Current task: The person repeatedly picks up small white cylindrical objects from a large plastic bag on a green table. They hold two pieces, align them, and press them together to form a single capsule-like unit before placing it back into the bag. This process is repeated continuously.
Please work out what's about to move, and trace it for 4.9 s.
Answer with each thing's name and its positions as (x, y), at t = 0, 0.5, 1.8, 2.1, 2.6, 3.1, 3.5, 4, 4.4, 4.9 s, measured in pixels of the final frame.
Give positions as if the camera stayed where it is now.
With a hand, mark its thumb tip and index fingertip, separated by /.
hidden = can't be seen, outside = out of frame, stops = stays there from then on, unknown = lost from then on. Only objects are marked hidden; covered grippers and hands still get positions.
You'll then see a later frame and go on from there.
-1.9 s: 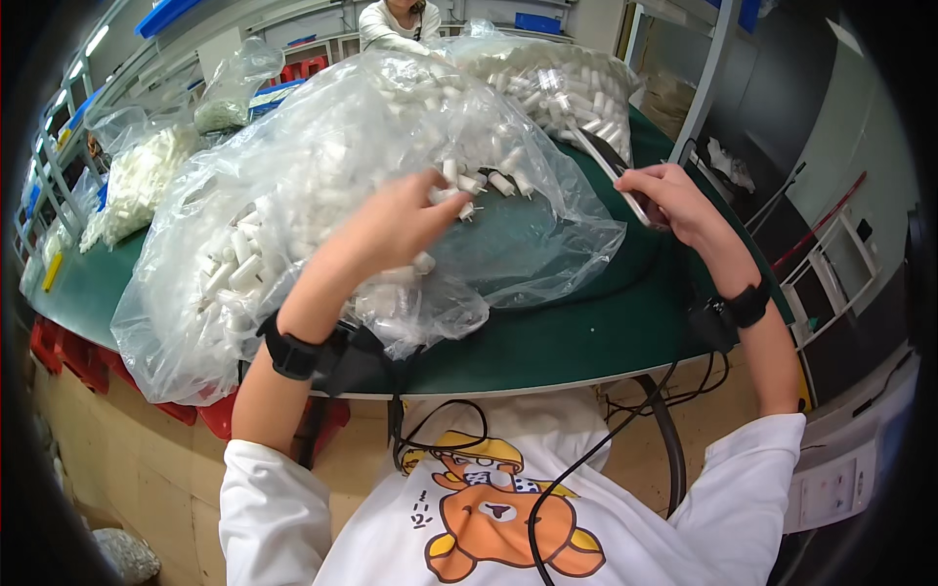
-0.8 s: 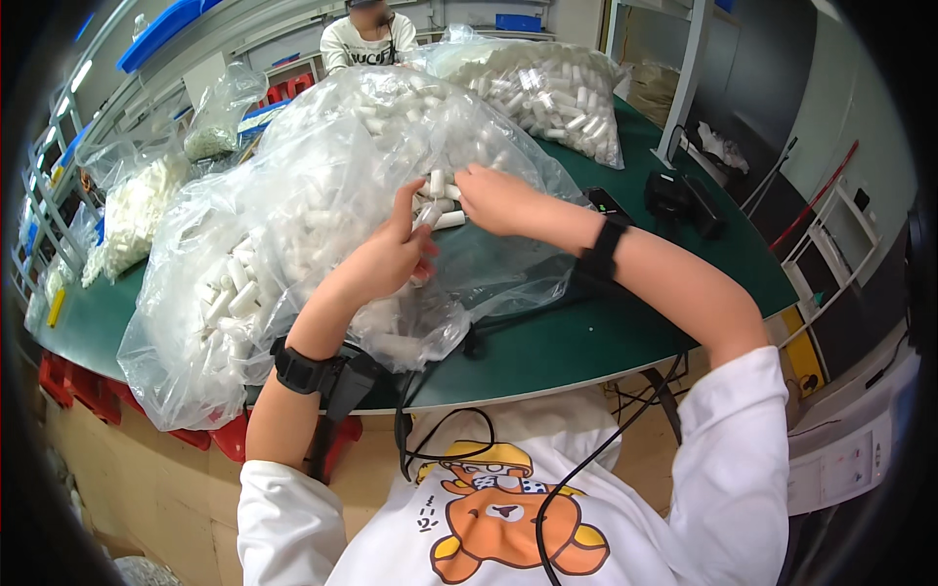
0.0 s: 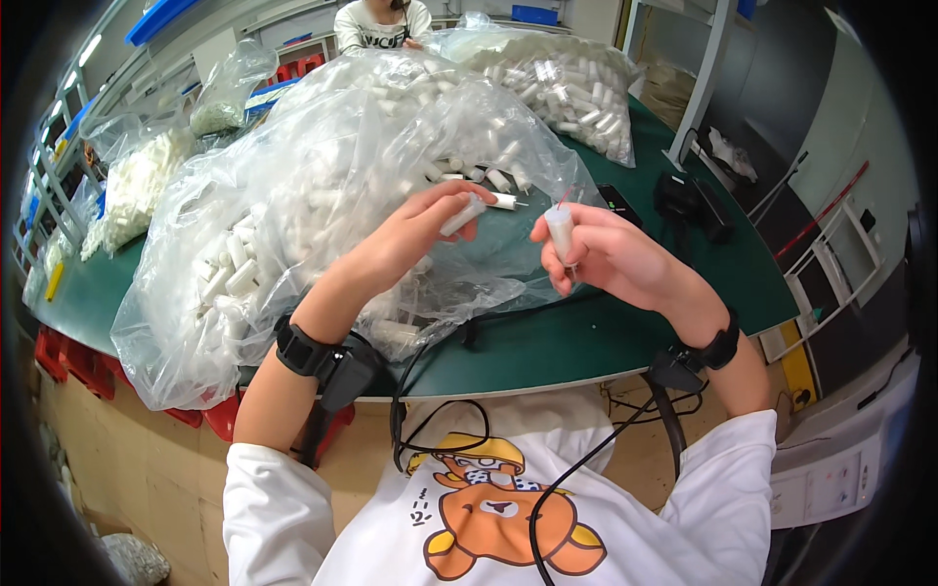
small white cylinder with metal pin: (462, 215) (460, 218) (451, 229) (447, 229) (457, 224) (450, 221) (452, 219) (476, 217) (486, 215) (490, 217)
small white cylinder with metal pin: (560, 233) (527, 218) (549, 234) (552, 219) (532, 217) (538, 224) (544, 218) (528, 214) (522, 214) (513, 212)
left hand: (468, 197)/(491, 205) (467, 189)/(492, 208) (472, 207)/(484, 220) (473, 207)/(477, 212) (465, 193)/(481, 199) (468, 211)/(480, 191) (458, 185)/(473, 184) (477, 218)/(498, 189) (490, 225)/(488, 194) (491, 230)/(486, 198)
right hand: (567, 246)/(542, 243) (534, 182)/(514, 234) (531, 212)/(557, 246) (552, 189)/(552, 227) (532, 211)/(518, 214) (540, 203)/(535, 233) (550, 186)/(535, 223) (527, 213)/(502, 208) (518, 228)/(500, 207) (508, 232)/(496, 207)

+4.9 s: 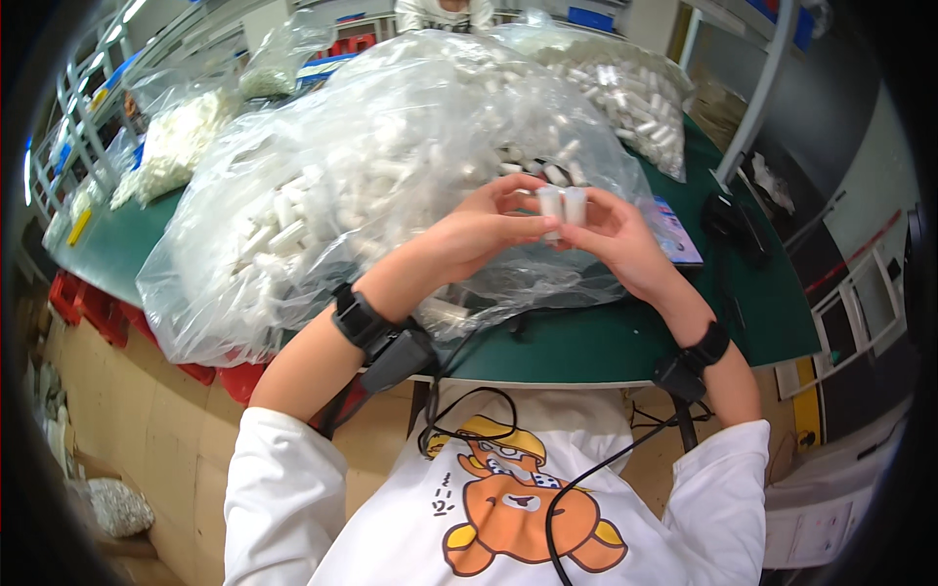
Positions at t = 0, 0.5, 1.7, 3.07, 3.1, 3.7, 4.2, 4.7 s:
small white cylinder with metal pin: (551, 209) (346, 236) hidden hidden hidden hidden hidden hidden
small white cylinder with metal pin: (575, 208) (366, 232) hidden hidden hidden hidden hidden hidden
left hand: (552, 222)/(547, 191) (522, 247)/(530, 213) (525, 217)/(520, 219) (529, 217)/(528, 224) stops
right hand: (568, 226)/(558, 200) (409, 232)/(366, 216) (570, 228)/(560, 210) (657, 186)/(671, 200) (650, 202)/(670, 213) (633, 221)/(673, 206) (638, 222)/(664, 221) (641, 219)/(668, 214)

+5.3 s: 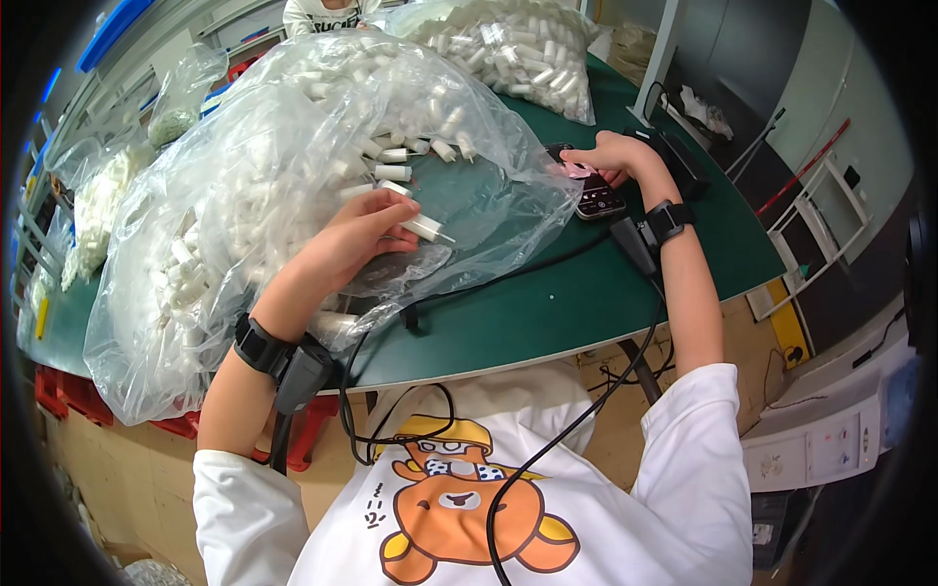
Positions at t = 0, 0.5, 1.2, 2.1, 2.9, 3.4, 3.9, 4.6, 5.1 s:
smartphone: (586, 183) (588, 184) (579, 161) (570, 192) hidden hidden hidden hidden hidden
small white cylinder with metal pin: (421, 226) (421, 226) (422, 227) (410, 224) (413, 238) (411, 221) (372, 182) (398, 194) (393, 190)
small white cylinder with metal pin: hidden hidden hidden hidden hidden (422, 139) (443, 153) (449, 189) (444, 175)
left hand: (412, 206)/(416, 209) (412, 208)/(417, 210) (418, 209)/(415, 214) (413, 199)/(414, 211) (432, 221)/(424, 208) (431, 214)/(434, 204) (368, 149)/(394, 171) (437, 208)/(429, 191) (427, 189)/(426, 185)
right hand: (557, 156)/(599, 167) (548, 178)/(591, 181) (556, 163)/(588, 165) (565, 138)/(587, 137) (420, 180)/(410, 164) (422, 148)/(423, 131) (460, 131)/(433, 137) (461, 124)/(427, 174) (449, 146)/(422, 177)

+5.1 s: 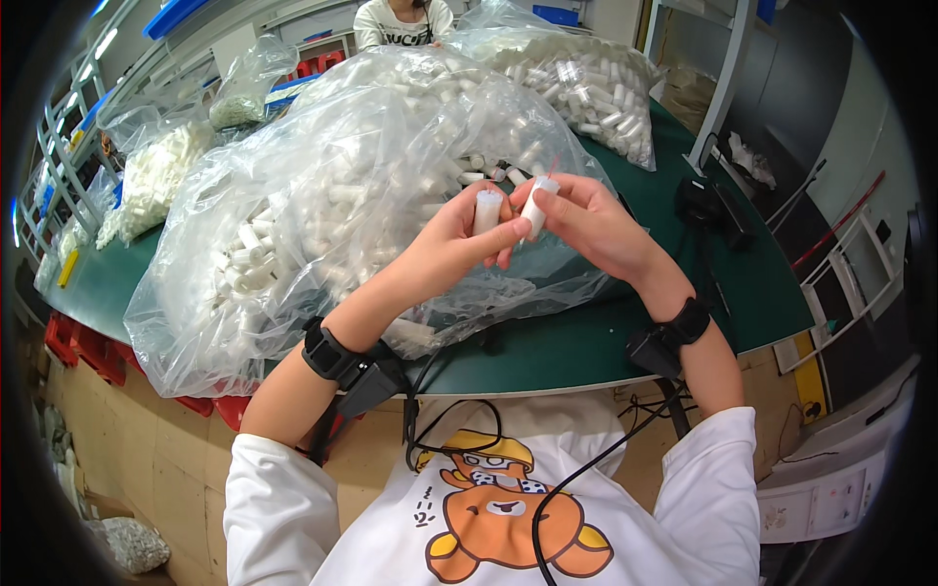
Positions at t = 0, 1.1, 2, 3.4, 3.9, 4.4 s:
small white cylinder with metal pin: (487, 214) (481, 200) (459, 216) (478, 213) (474, 189) hidden
small white cylinder with metal pin: (536, 208) (579, 204) (575, 212) (539, 213) (503, 197) hidden
left hand: (521, 219)/(516, 214) (489, 178)/(495, 183) (479, 187)/(482, 190) (464, 168)/(493, 178) (468, 172)/(506, 187) (446, 281)/(454, 245)
right hand: (547, 182)/(514, 206) (575, 174)/(561, 197) (569, 176)/(570, 218) (529, 222)/(511, 216) (462, 214)/(476, 187) (241, 259)/(263, 246)

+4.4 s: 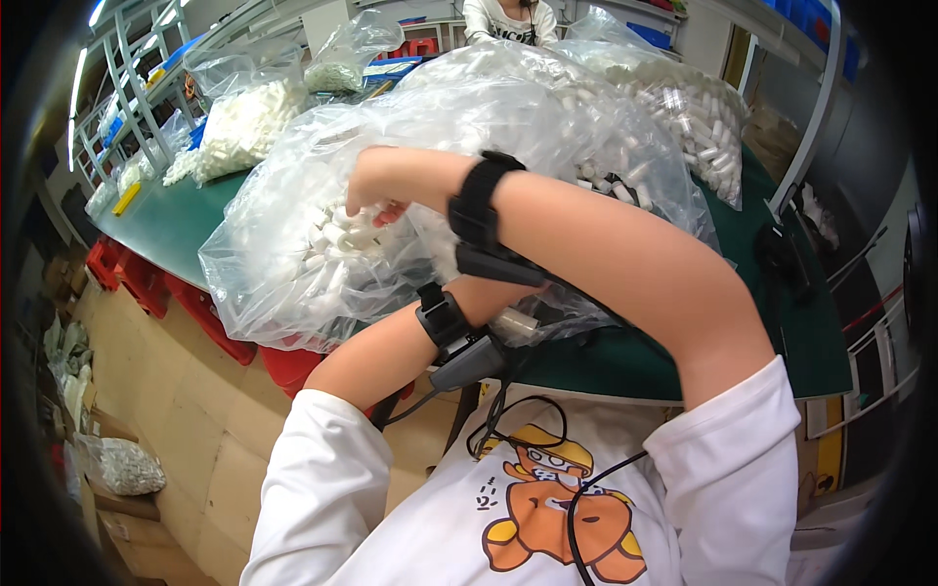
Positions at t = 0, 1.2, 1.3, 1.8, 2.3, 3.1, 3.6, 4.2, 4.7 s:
large clear plastic bag of white cylinders: (344, 234) (352, 184) (365, 166) stops
small white cylinder with metal pin: hidden hidden (598, 220) (591, 214) (618, 230) (640, 218) (661, 222) (668, 236) (662, 236)
small white cylinder with metal pin: hidden hidden hidden hidden hidden (603, 207) (609, 205) (585, 222) (583, 224)
left hand: (550, 279)/(563, 246) (596, 209)/(597, 213) (577, 195)/(575, 194) (569, 219)/(556, 187) (578, 230)/(555, 213) (600, 212)/(600, 205) (609, 213)/(616, 198) (607, 204)/(594, 227) (602, 207)/(622, 221)
right hand: (343, 216)/(367, 208) (404, 135)/(404, 137) (527, 214)/(535, 245) (592, 221)/(607, 219) (623, 230)/(624, 244) (635, 235)/(630, 229) (641, 235)/(644, 228) (664, 209)/(664, 241) (663, 204)/(656, 236)

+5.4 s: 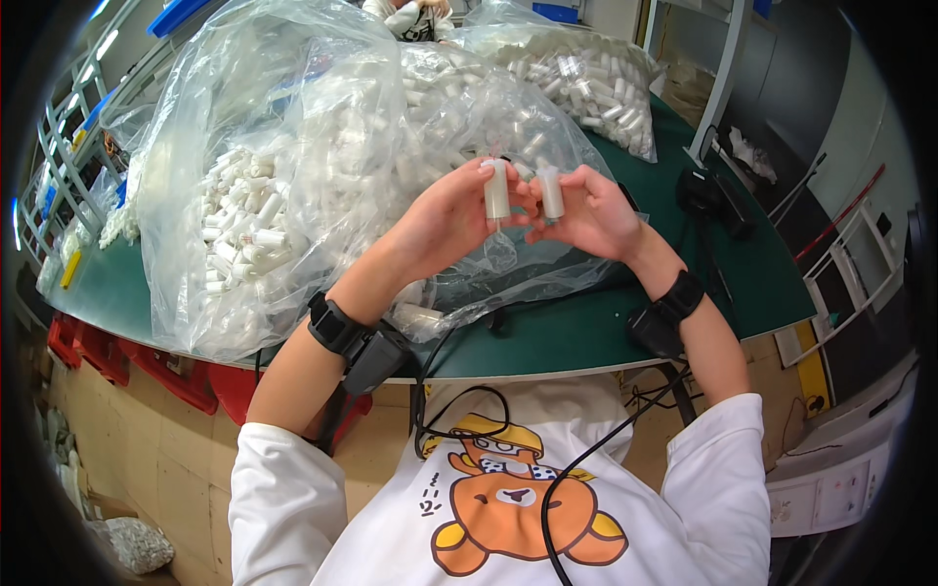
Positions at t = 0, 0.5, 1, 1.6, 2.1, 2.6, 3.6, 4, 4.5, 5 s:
small white cylinder with metal pin: (495, 190) (481, 194) (475, 203) (470, 205) (485, 200) (507, 198) hidden hidden hidden hidden
left hand: (489, 164)/(520, 169) (500, 178)/(499, 180) (485, 171)/(506, 187) (480, 168)/(507, 209) (470, 170)/(511, 193) (502, 182)/(523, 177) (456, 217)/(471, 202) (476, 183)/(461, 187) (480, 192)/(457, 186) (475, 181)/(435, 170)
right hand: (563, 170)/(533, 192) (544, 192)/(540, 188) (549, 177)/(551, 201) (554, 163)/(559, 217) (569, 154)/(552, 207) (558, 173)/(541, 198) (225, 174)/(242, 167) (508, 245)/(517, 233) (474, 190)/(475, 143) (465, 159)/(477, 128)

